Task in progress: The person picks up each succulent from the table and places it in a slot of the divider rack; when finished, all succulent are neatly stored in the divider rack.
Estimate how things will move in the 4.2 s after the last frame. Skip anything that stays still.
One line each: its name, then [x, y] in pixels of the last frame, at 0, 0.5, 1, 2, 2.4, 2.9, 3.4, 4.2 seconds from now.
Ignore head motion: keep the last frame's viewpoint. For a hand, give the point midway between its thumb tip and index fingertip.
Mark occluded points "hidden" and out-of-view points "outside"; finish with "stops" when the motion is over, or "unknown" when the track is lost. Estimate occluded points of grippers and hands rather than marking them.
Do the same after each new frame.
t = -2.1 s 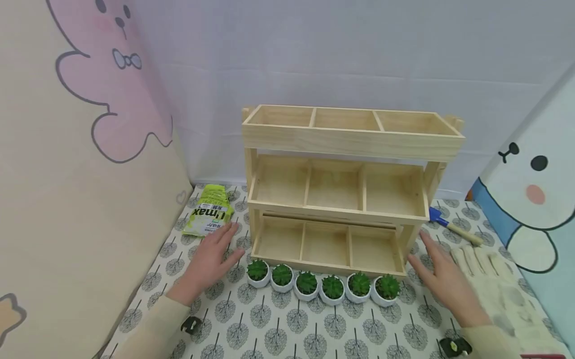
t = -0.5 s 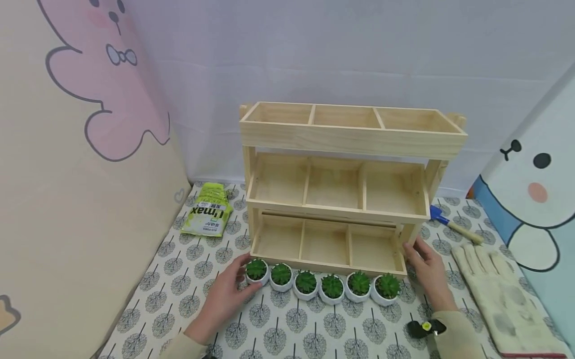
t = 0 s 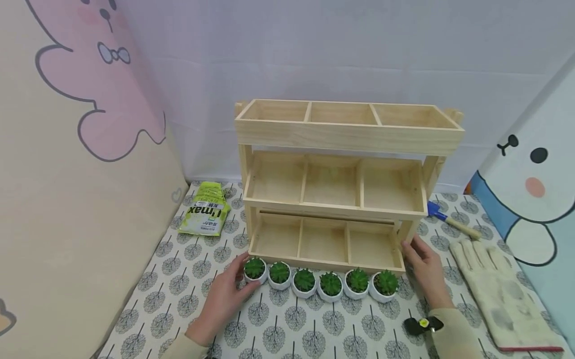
small succulent in white pot: [255, 271] [255, 271] [255, 272] [258, 255] [267, 243] [280, 237] stops
left hand: [252, 267] [252, 270] [253, 270] [255, 254] [264, 242] [278, 237] stops

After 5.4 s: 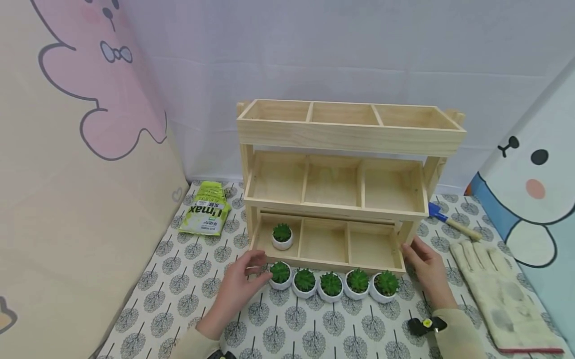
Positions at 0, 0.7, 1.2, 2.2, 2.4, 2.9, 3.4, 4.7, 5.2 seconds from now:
small succulent in white pot: [280, 275] [280, 275] [280, 274] [276, 273] [276, 272] [279, 265] [292, 251] [327, 244] [328, 243]
left hand: [267, 264] [279, 275] [279, 275] [276, 273] [276, 273] [277, 265] [292, 251] [324, 243] [327, 243]

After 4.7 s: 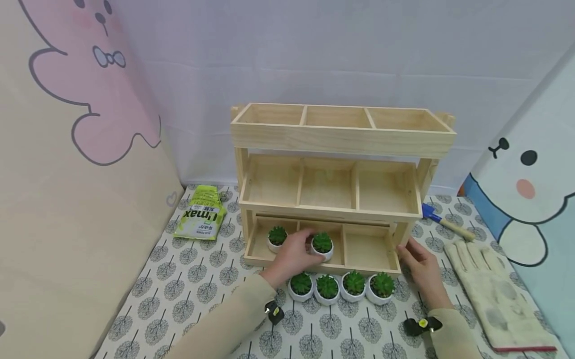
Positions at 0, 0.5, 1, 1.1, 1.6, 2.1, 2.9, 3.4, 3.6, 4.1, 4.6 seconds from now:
left hand: [320, 245] [323, 245] [324, 245] [324, 245] [325, 246] [321, 248] [306, 267] [305, 281] [304, 283] stops

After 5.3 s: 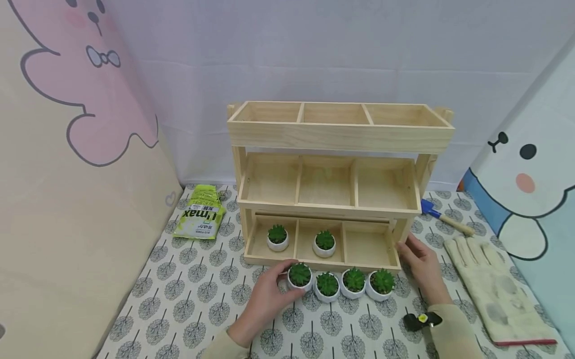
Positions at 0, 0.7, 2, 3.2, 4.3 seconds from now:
small succulent in white pot: [300, 277] [322, 256] [367, 246] [374, 243] [372, 244]
left hand: [301, 276] [323, 255] [366, 245] [371, 239] [370, 234]

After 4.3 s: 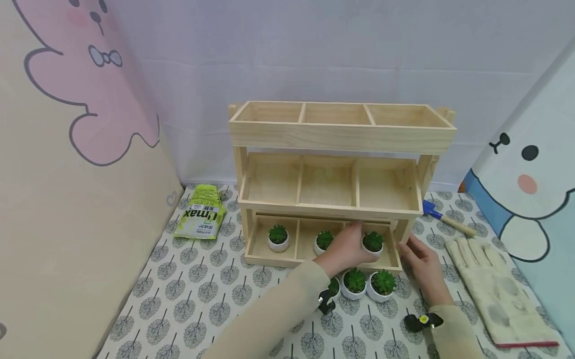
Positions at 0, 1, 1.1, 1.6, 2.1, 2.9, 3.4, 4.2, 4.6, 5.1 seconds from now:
small succulent in white pot: [333, 288] [333, 288] [333, 288] [328, 287] [328, 287] [327, 288] [327, 284] [345, 261] [362, 243] [376, 213]
left hand: [371, 234] [346, 270] [343, 274] [331, 285] [327, 286] [327, 287] [327, 283] [342, 260] [359, 243] [373, 214]

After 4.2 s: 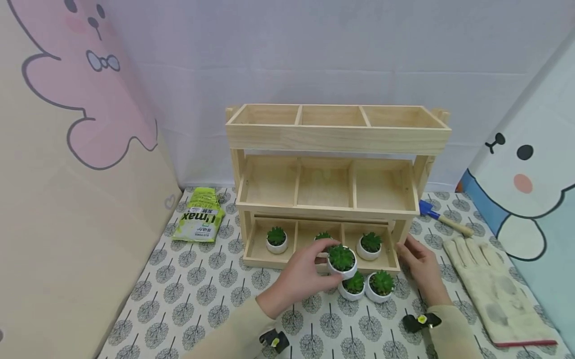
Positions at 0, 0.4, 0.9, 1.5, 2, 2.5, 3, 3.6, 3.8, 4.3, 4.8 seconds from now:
small succulent in white pot: [342, 262] [359, 244] [372, 214] [384, 194] [391, 189] [392, 190] [393, 190] [391, 193] [389, 196] stops
left hand: [340, 261] [357, 244] [370, 214] [382, 193] [390, 187] [390, 188] [389, 188] [389, 188] [385, 189] [379, 200] [370, 227]

